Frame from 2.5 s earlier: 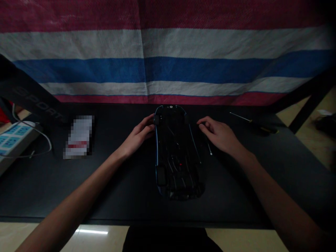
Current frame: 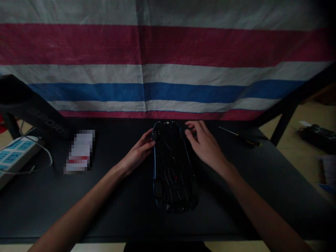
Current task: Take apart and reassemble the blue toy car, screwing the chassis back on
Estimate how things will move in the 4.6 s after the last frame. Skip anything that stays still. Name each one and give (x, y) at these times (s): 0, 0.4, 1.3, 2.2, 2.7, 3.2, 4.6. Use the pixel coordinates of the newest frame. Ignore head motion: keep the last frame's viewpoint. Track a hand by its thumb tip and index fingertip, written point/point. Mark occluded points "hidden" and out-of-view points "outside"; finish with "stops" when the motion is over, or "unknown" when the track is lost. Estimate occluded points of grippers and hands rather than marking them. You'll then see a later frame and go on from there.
blue toy car body shell: (171, 165) (167, 166) (164, 169) (173, 168) (169, 163) stops
black toy car chassis: (174, 167) (175, 168) (171, 171) (207, 166) (210, 156) (204, 159) (205, 159)
left hand: (155, 142)/(155, 129) (157, 147)/(154, 127) (158, 149)/(154, 127) (159, 147)/(154, 128) (155, 144)/(151, 126) stops
right hand: (187, 131)/(185, 125) (151, 131)/(162, 115) (153, 143)/(161, 119) (201, 142)/(193, 141) (214, 140)/(208, 138) (211, 145)/(200, 139) (208, 146)/(202, 141)

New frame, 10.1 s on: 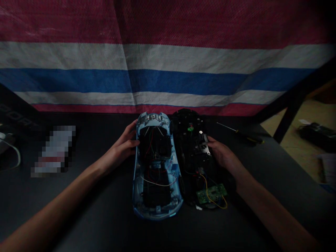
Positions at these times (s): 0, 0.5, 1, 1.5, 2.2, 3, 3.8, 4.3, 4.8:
blue toy car body shell: (156, 165) (156, 165) (156, 166) (154, 166) (154, 167) (147, 168) (151, 166) (154, 163) (155, 164)
black toy car chassis: (198, 159) (200, 159) (201, 155) (203, 150) (191, 156) (151, 170) (153, 169) (156, 166) (156, 166)

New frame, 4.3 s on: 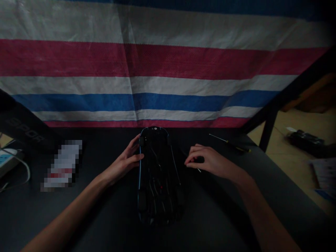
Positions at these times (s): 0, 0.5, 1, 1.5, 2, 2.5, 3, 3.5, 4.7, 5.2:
small black-handled screwdriver: (193, 162) (193, 162) hidden hidden hidden hidden (191, 160) (191, 150) (178, 155) (182, 155)
right hand: (185, 164)/(186, 166) (186, 168)/(186, 168) (177, 161)/(177, 162) (173, 163)/(173, 163) (172, 162)/(174, 162) (171, 163)/(176, 161) (188, 150)/(186, 145) (190, 146)/(194, 138) (176, 153)/(168, 151) (183, 150)/(177, 150)

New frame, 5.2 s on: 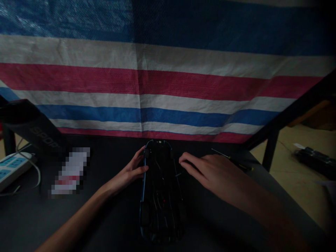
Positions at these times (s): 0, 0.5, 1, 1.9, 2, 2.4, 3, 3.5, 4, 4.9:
small black-handled screwdriver: (185, 171) (185, 169) (185, 169) (185, 169) (186, 169) (186, 169) (186, 169) (186, 172) (188, 164) hidden
right hand: (187, 166)/(181, 165) (185, 163)/(183, 162) (186, 163)/(184, 162) (184, 167)/(182, 163) (183, 170)/(178, 163) (187, 167)/(183, 164) (185, 166)/(184, 165) (183, 165)/(185, 167) (178, 158)/(182, 163) (205, 175)/(205, 178)

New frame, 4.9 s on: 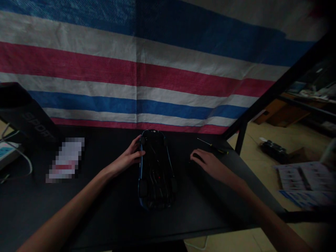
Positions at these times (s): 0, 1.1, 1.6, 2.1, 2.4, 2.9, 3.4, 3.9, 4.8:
small black-handled screwdriver: hidden hidden hidden hidden hidden hidden (150, 141) (146, 148) (151, 145)
right hand: (192, 157)/(192, 160) (190, 163)/(188, 162) (191, 163)/(187, 163) (154, 160)/(151, 160) (143, 159)/(141, 160) (146, 155)/(143, 155) (144, 139)/(144, 142) (144, 148)/(139, 146) (147, 146)/(145, 145)

